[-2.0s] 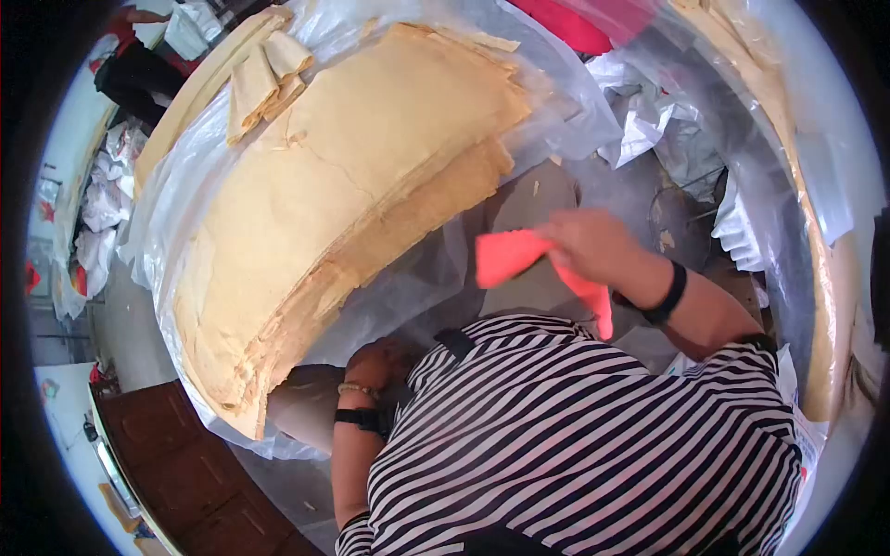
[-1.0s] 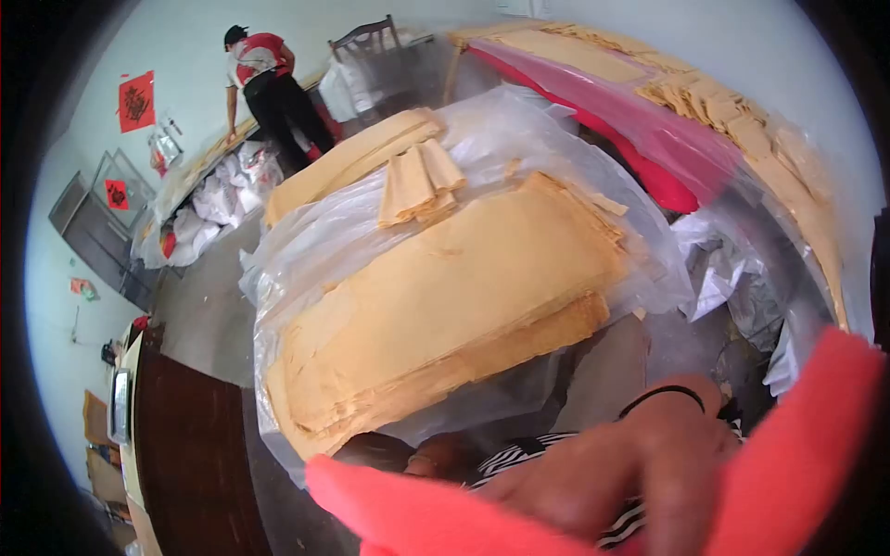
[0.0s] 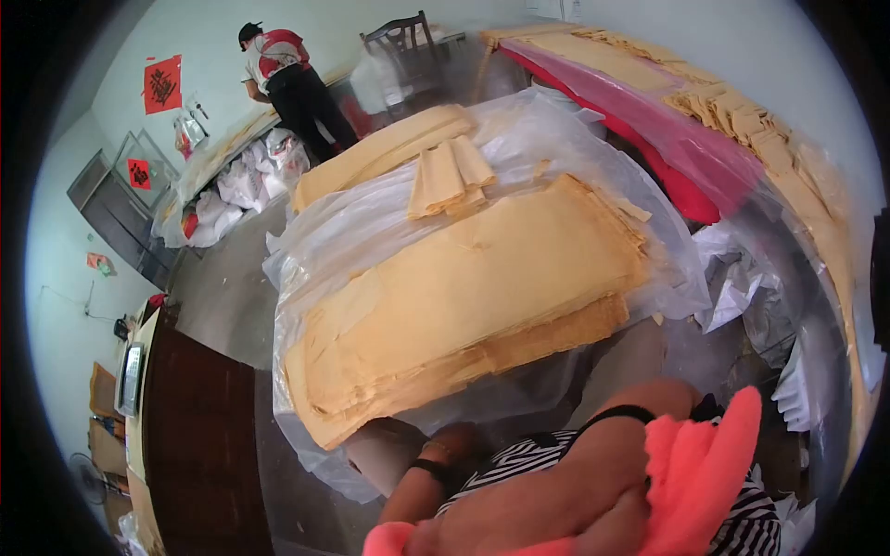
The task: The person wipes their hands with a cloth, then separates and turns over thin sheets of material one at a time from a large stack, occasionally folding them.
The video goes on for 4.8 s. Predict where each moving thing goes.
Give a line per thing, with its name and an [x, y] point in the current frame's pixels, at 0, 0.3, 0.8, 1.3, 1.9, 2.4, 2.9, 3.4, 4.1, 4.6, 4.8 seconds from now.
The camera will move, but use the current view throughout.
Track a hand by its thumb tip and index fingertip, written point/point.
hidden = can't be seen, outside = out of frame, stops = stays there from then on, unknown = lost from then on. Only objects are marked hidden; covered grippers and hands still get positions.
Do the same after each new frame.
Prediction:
coral pink cloth: [691, 493] [595, 513] [613, 466] [515, 520] [718, 460] [568, 399] [618, 411] stops
thin tan sheet with torn edge: [466, 285] [466, 285] [466, 285] [466, 285] [466, 285] [466, 285] [466, 285] [466, 285] [466, 285] [462, 303] [474, 299]
left hand: [480, 442]/[475, 439] [479, 443]/[474, 439] [480, 442]/[476, 438] [477, 448]/[472, 441] [479, 448]/[472, 439] [477, 446]/[478, 436] [488, 439]/[490, 428] [479, 442]/[477, 440] [374, 347]/[377, 337] [343, 316]/[341, 306] [343, 320]/[343, 309]
right hand: outside [778, 493]/[734, 510] [536, 508]/[525, 531] [626, 552]/outside outside [596, 410]/[569, 400] [640, 399]/[641, 385] [649, 301]/[633, 291] [644, 273]/[630, 268] [641, 258]/[634, 262] [634, 249]/[630, 258]

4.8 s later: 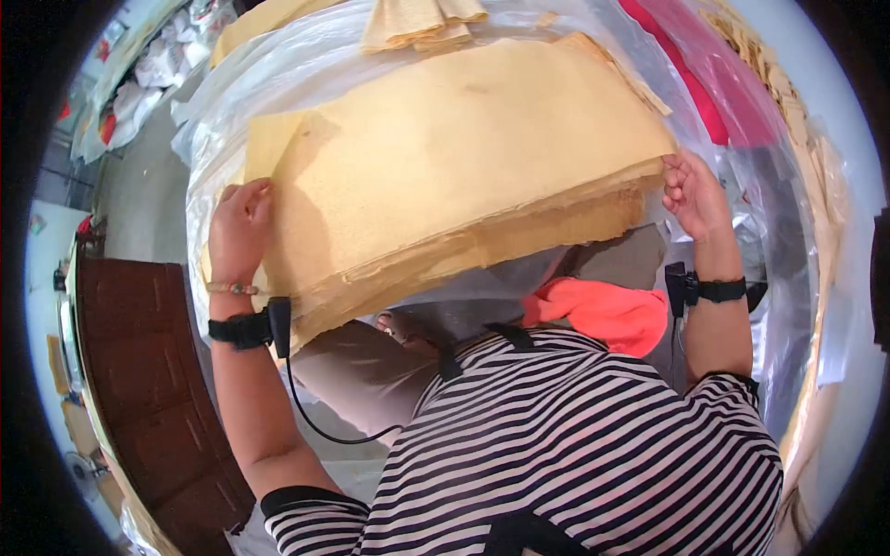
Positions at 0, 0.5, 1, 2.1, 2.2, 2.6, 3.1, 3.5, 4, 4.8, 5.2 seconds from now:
thin tan sheet with torn edge: [431, 156] [363, 175] [333, 175] hidden hidden [257, 105] [375, 38] [307, 114] [310, 132] [399, 111] [461, 160]
left hand: [266, 199]/[265, 183] [233, 148]/[242, 130] [246, 77]/[246, 28] unknown
right hand: [677, 150]/[666, 156] [606, 174]/[613, 131] [398, 223]/[411, 176] unknown

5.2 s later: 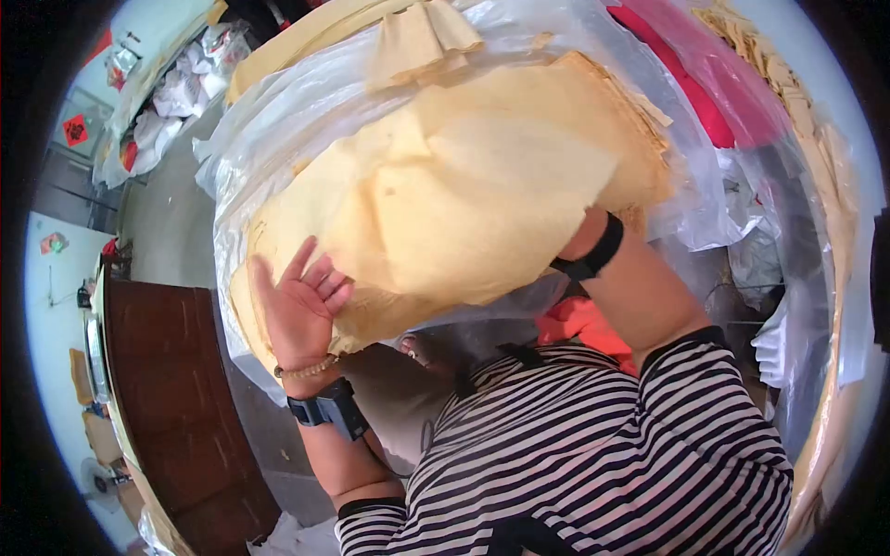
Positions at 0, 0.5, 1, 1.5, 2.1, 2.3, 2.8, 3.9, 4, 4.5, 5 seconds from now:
thin tan sheet with torn edge: [452, 202] [398, 211] [400, 218] [351, 228] [402, 243] [403, 262] [407, 251] [393, 229] [388, 232] [394, 226] [459, 201]
left hand: [275, 253]/[317, 237] [244, 224]/[231, 194] [406, 258]/[384, 204] [427, 280]/[425, 236] [439, 340]/[459, 324] [406, 362]/[428, 350] [395, 343]/[414, 325] [371, 303]/[357, 275] [367, 299]/[343, 266] [396, 320]/[392, 277] [435, 307]/[418, 273]
right hand: [459, 155]/[451, 143] [520, 190]/[507, 166] [560, 239]/[547, 193] [533, 299]/[525, 306] [563, 229]/[525, 263] [538, 238]/[527, 262] [568, 215]/[551, 229] [465, 281]/[443, 248] [468, 277]/[449, 244] [468, 290]/[438, 265] [566, 156]/[540, 147]

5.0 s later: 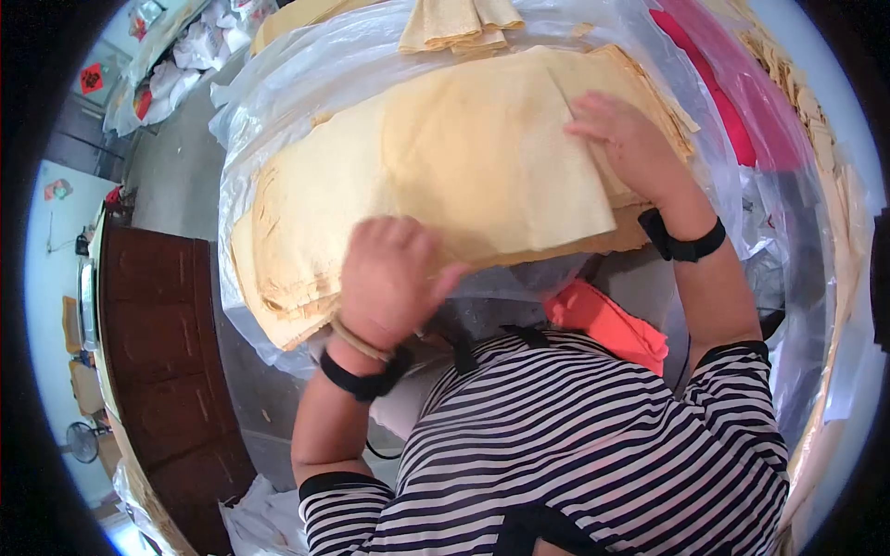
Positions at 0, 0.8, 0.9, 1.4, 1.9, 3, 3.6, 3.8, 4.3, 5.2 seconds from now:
thin tan sheet with torn edge: [487, 167] [457, 183] [455, 184] [464, 178] [458, 176] [461, 177] [459, 159] [460, 162] [438, 168] [436, 12]
left hand: [448, 272]/[435, 235] [442, 261]/[425, 220] [428, 279]/[430, 227] [433, 261]/[463, 221] [384, 232]/[381, 230] [394, 240]/[401, 223] [369, 159]/[364, 164] [376, 173]/[362, 172] [398, 162]/[407, 140] [415, 67]/[411, 60]
right hand: [598, 140]/[573, 127] [561, 198]/[525, 174] [577, 225]/[537, 201] [566, 233]/[540, 205] [568, 194]/[563, 173] [575, 190]/[554, 180] [540, 117]/[559, 134] [534, 114]/[553, 129] [491, 177]/[471, 132] [574, 211]/[571, 169]

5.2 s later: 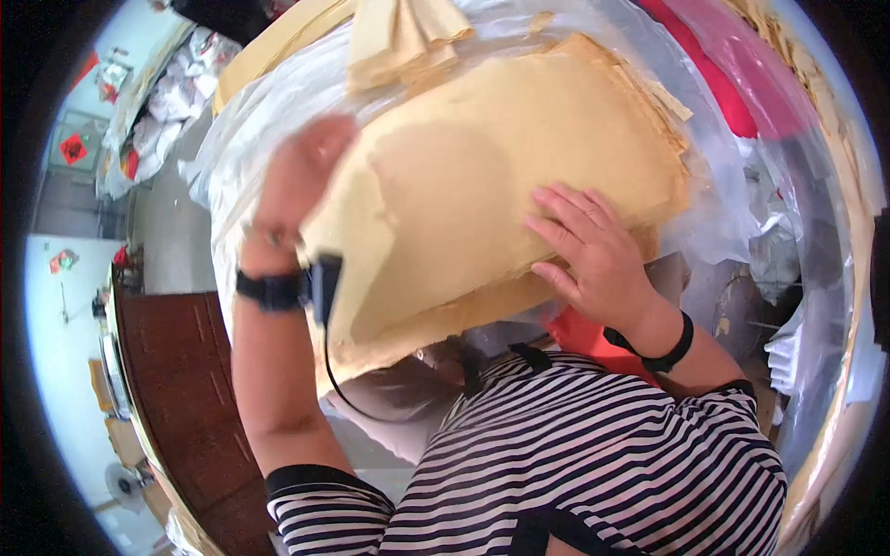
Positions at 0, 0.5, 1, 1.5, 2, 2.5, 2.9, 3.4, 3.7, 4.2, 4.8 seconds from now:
thin tan sheet: [480, 181] [480, 181] [480, 181] [480, 181] [480, 181] [480, 181] [480, 181] [480, 181] [480, 181] [553, 143] [597, 146]
left hand: [346, 135]/[344, 123] [299, 386]/[286, 374] [280, 381]/[271, 369] [310, 386]/[302, 375] [348, 343]/[338, 329] [377, 312]/[379, 284] [486, 255]/[511, 216] [588, 205]/[605, 181] [600, 201]/[612, 180] [645, 180]/[645, 175] [642, 124]/[611, 135]
right hand: [546, 267]/[535, 223] [399, 322]/[363, 287] [370, 325]/[343, 299] [373, 325]/[350, 304] [446, 304]/[414, 278] [615, 271]/[606, 263] [628, 279]/[621, 271] [614, 290]/[603, 271] [610, 272]/[597, 248] [602, 275]/[588, 259] [638, 189]/[633, 181]

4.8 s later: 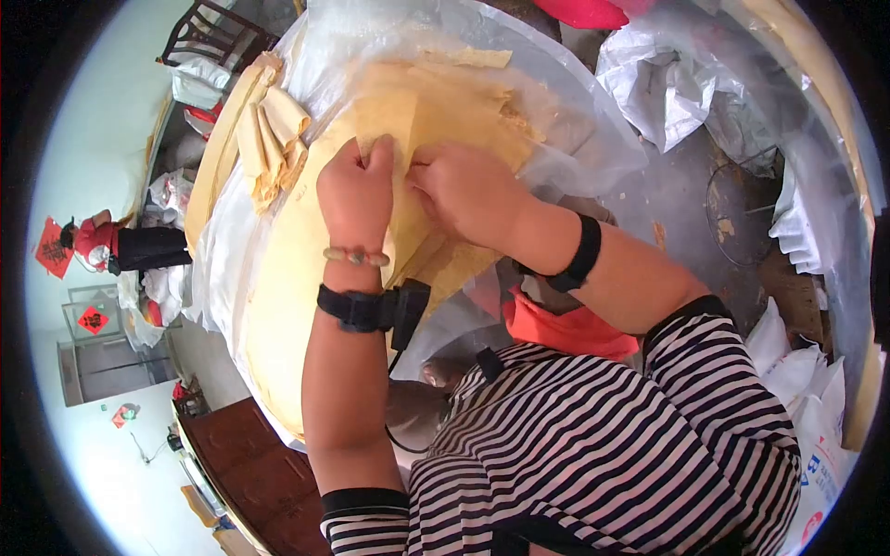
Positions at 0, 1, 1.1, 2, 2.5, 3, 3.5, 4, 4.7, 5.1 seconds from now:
thin tan sheet: [387, 174] [312, 156] [302, 157] [218, 260] [311, 305] [296, 278] [275, 256] [237, 362] [266, 395] [243, 405]
left hand: [386, 138]/[375, 165] [272, 139]/[268, 159] [248, 145]/[249, 151] [129, 357]/[127, 343] [273, 422]/[278, 419] [272, 396]/[237, 397] [201, 359]/[207, 355] [215, 443]/[216, 435] [218, 458]/[224, 449] [210, 462]/[205, 466]
right hand: [423, 192]/[420, 186] [365, 174]/[361, 163] [363, 177]/[361, 162] [332, 205]/[326, 162] [265, 340]/[298, 321] [223, 368]/[232, 358] [281, 344]/[267, 331] [279, 345]/[262, 324] [279, 343]/[263, 323] unknown

